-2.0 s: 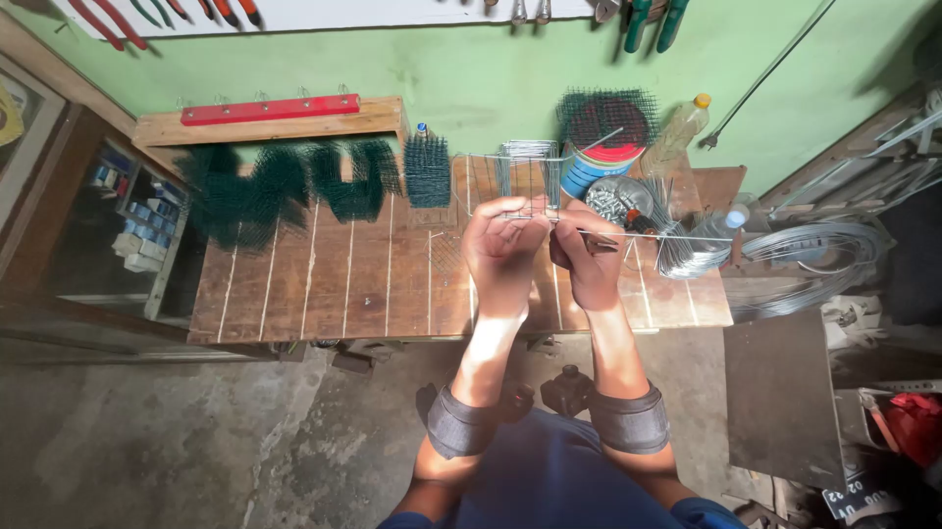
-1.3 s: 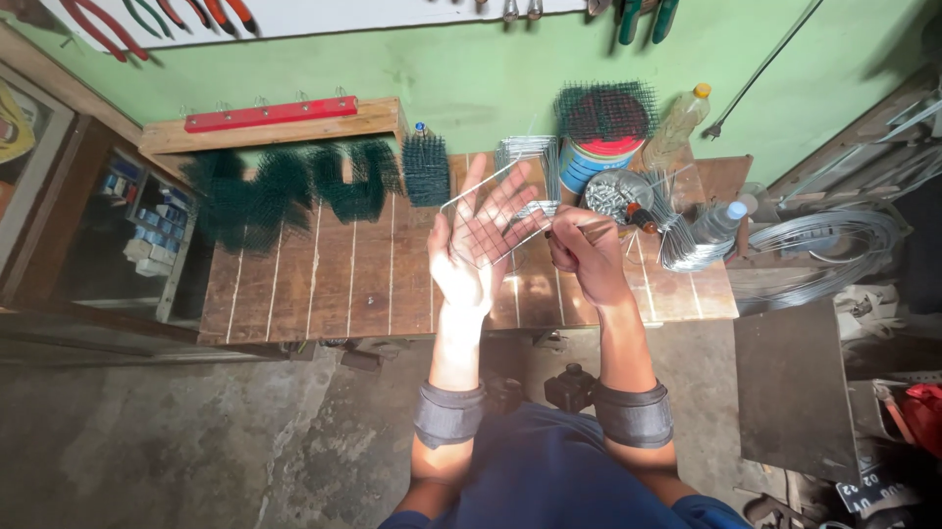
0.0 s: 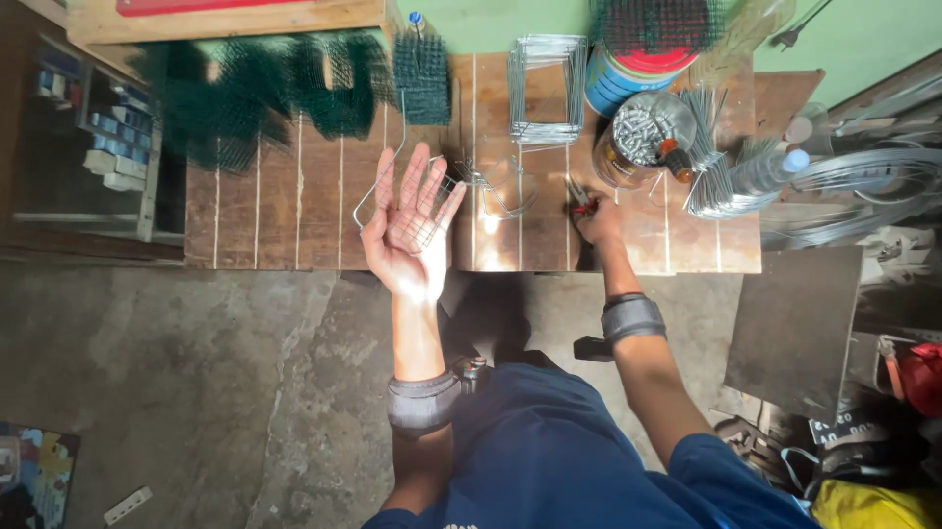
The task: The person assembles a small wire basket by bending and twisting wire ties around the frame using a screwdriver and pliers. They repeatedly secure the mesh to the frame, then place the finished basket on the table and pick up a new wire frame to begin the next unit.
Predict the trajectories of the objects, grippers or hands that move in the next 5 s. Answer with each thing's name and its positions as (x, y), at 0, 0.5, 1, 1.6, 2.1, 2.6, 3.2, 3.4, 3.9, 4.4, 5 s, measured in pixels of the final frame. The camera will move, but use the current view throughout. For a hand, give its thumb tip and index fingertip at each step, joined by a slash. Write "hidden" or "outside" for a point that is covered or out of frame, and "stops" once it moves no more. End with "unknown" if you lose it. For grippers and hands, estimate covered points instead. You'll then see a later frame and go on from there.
bent wire frame with mesh: (412, 206) (402, 204) (447, 244) (487, 239) (517, 258) (518, 260) (498, 250) (477, 252) (401, 238) (310, 231) (262, 222)
orange and black screwdriver: (667, 148) (667, 148) (665, 144) (769, 133) (700, 174) (702, 179) (671, 175) (641, 173) (532, 161) (431, 157) (377, 158)
left hand: (376, 207)/(388, 150) (375, 215)/(370, 142) (404, 249)/(431, 172) (486, 194)/(493, 157) (534, 218)/(534, 176) (531, 218)/(537, 174) (499, 208)/(507, 166) (486, 212)/(488, 169) (402, 193)/(390, 149) (305, 184)/(304, 145) (257, 177)/(257, 144)
right hand: (572, 211)/(588, 195) (570, 198)/(577, 181) (647, 169)/(667, 147) (883, 128)/(866, 124) (835, 175)/(786, 170) (840, 186)/(787, 193) (793, 161)/(747, 171) (765, 163)/(724, 180) (647, 156)/(627, 177) (515, 147)/(516, 169) (448, 147)/(457, 169)

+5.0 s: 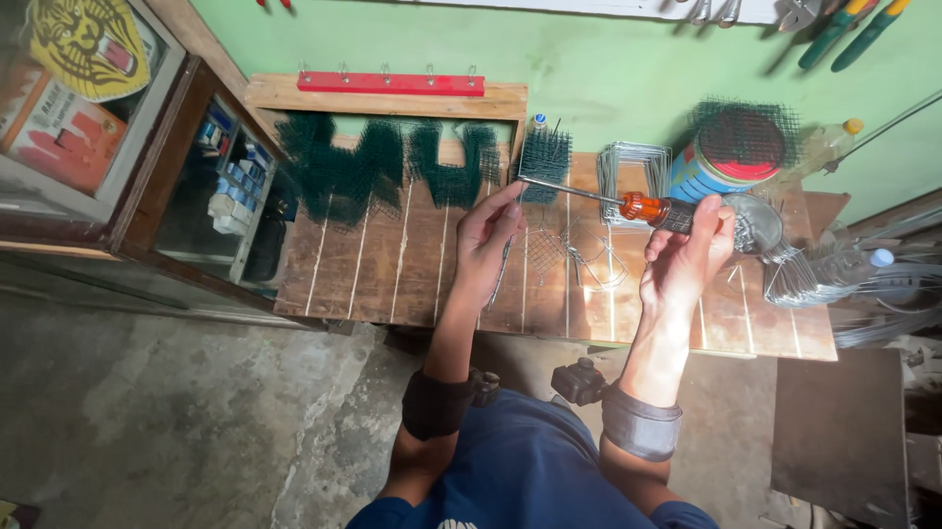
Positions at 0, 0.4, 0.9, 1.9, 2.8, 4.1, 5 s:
bent wire frame with mesh: (505, 250) (491, 245) (481, 243) stops
orange and black screwdriver: (633, 206) (620, 210) (609, 220) (616, 213) (600, 213) (602, 200) (603, 200)
left hand: (516, 211)/(521, 185) (503, 206)/(510, 183) (495, 204)/(506, 185) (516, 198)/(526, 192) (496, 198)/(506, 195) (504, 195)/(510, 199) (502, 193)/(508, 182)
right hand: (719, 201)/(703, 221) (709, 208)/(688, 219) (697, 224)/(681, 233) (607, 229)/(603, 211) (590, 229)/(590, 239) (596, 217)/(594, 203) (598, 218)/(587, 193)

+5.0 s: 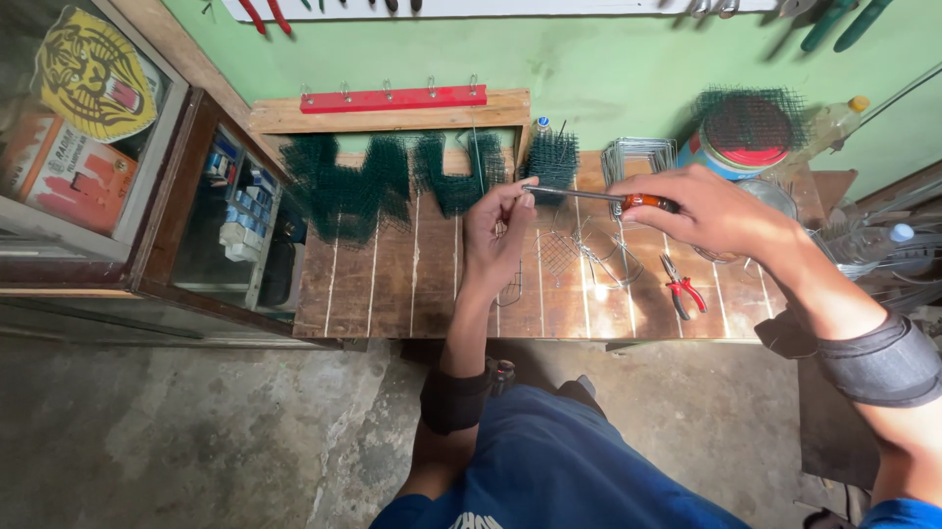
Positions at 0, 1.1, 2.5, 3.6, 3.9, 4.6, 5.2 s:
bent wire frame with mesh: (509, 247) (528, 247) (520, 263) (517, 260) (517, 258) (532, 246) (584, 245)
orange and black screwdriver: (631, 200) (634, 178) (642, 224) (639, 219) (631, 218) (627, 243) (673, 266)
left hand: (529, 200)/(534, 189) (542, 198)/(542, 175) (534, 233)/(546, 219) (531, 231)/(536, 224) (528, 230)/(536, 222) (529, 210)/(530, 181) (591, 219)/(602, 195)
right hand: (628, 218)/(613, 194) (626, 183)/(618, 173) (628, 242)/(601, 242) (616, 229)/(622, 227) (609, 236)/(629, 230) (621, 272)/(617, 237) (650, 287)/(662, 271)

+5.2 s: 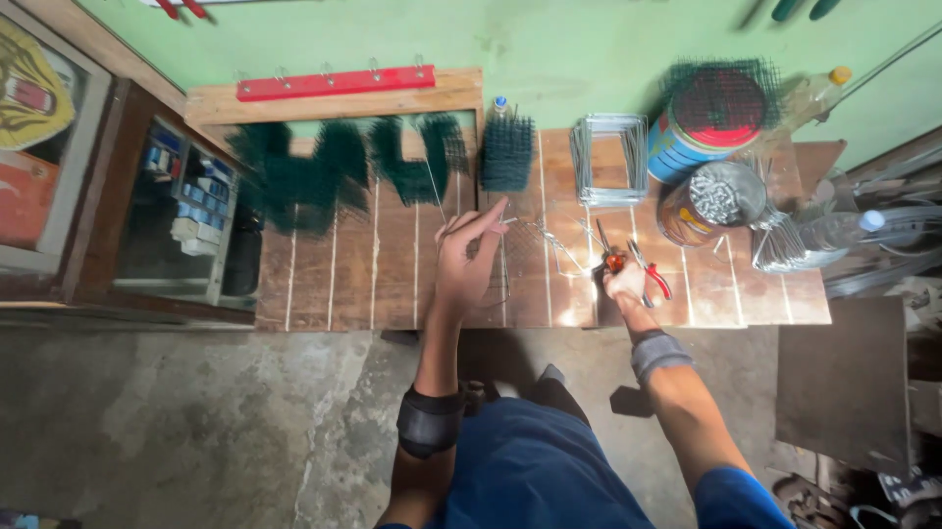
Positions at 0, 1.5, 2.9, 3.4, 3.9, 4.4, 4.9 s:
bent wire frame with mesh: (489, 256) (576, 265) (601, 282) (602, 287) (608, 288) (597, 295) (588, 297)
red-handled pliers: (648, 270) (643, 244) (659, 262) (654, 263) (666, 270) (680, 281) (662, 278)
orange and black screwdriver: (612, 259) (611, 287) stops
left hand: (496, 227)/(506, 202) (589, 232)/(593, 219) (606, 246)/(608, 229) (603, 251)/(609, 228) (611, 255)/(620, 233) (621, 263)/(623, 252) (617, 267)/(619, 252)
right hand: (605, 271)/(618, 255) (637, 250)/(637, 254) (643, 278)/(662, 229) (643, 280)/(659, 230) (657, 284)/(653, 249) (650, 283)/(669, 260) (644, 289)/(647, 269)

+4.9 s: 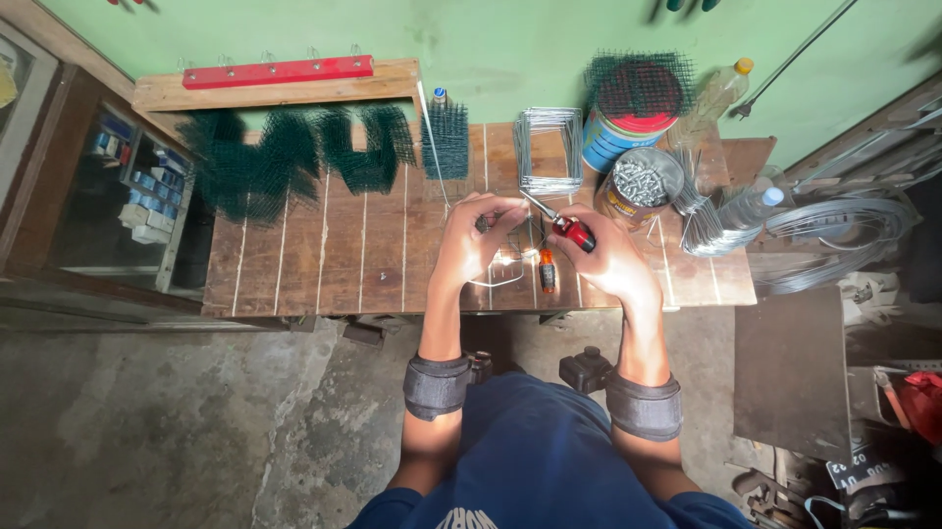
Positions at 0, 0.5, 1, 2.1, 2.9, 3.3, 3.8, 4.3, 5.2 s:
bent wire frame with mesh: (499, 247) (493, 246) (498, 240) (488, 228) (446, 195) (383, 189) (356, 205) (360, 206) (358, 216)
red-handled pliers: (561, 222) (589, 204) (576, 225) (582, 259) stops
orange and black screwdriver: (545, 256) (545, 256) (545, 256) (542, 247) (545, 162) (456, 160) (406, 182) (387, 179) (410, 210)
left hand: (524, 217)/(525, 202) (504, 205)/(515, 194) (497, 200)/(506, 185) (477, 184)/(492, 193) (443, 164)/(448, 145) (377, 147)/(387, 127) (354, 161)/(365, 143) (361, 162)/(373, 144) (367, 177)/(382, 170)
right hand: (554, 240)/(557, 222) (578, 216)/(582, 188) (571, 234)/(579, 219) (546, 262)/(555, 236) (578, 191)/(582, 171) (515, 199)/(521, 170) (478, 214)/(482, 185) (474, 206)/(469, 185) (478, 225)/(467, 232)

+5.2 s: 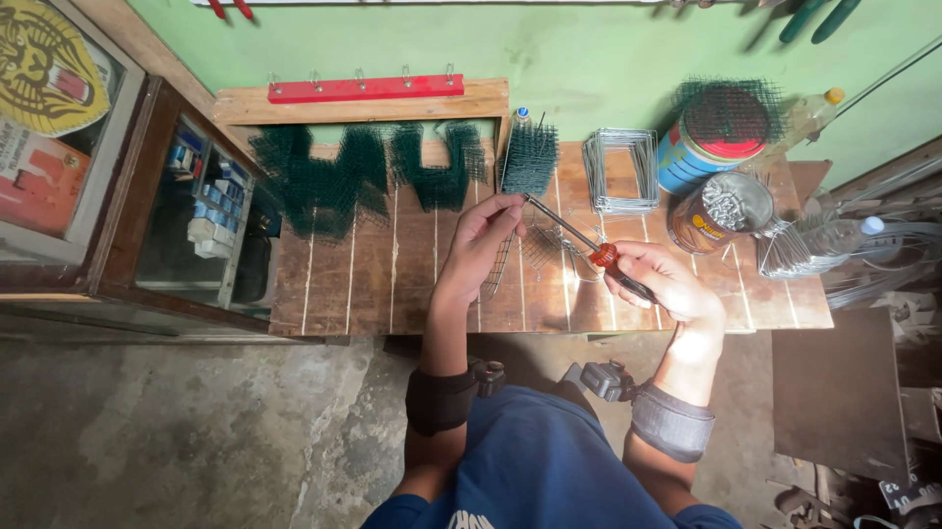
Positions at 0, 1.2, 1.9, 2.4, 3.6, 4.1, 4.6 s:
bent wire frame with mesh: (502, 250) (500, 256) (505, 263) (504, 267) (516, 267) stops
orange and black screwdriver: (602, 254) (608, 257) (615, 250) (625, 230) (636, 225) (640, 223) (633, 216)
left hand: (517, 212)/(529, 204) (521, 214)/(534, 201) (522, 218)/(533, 211) (522, 222)/(537, 219) (529, 225)/(538, 218) stops
right hand: (622, 262)/(602, 267) (621, 264)/(595, 252) (620, 255)/(593, 247) (631, 240)/(608, 228) (641, 236)/(621, 216) (647, 239)/(624, 215) (630, 235)/(616, 208)

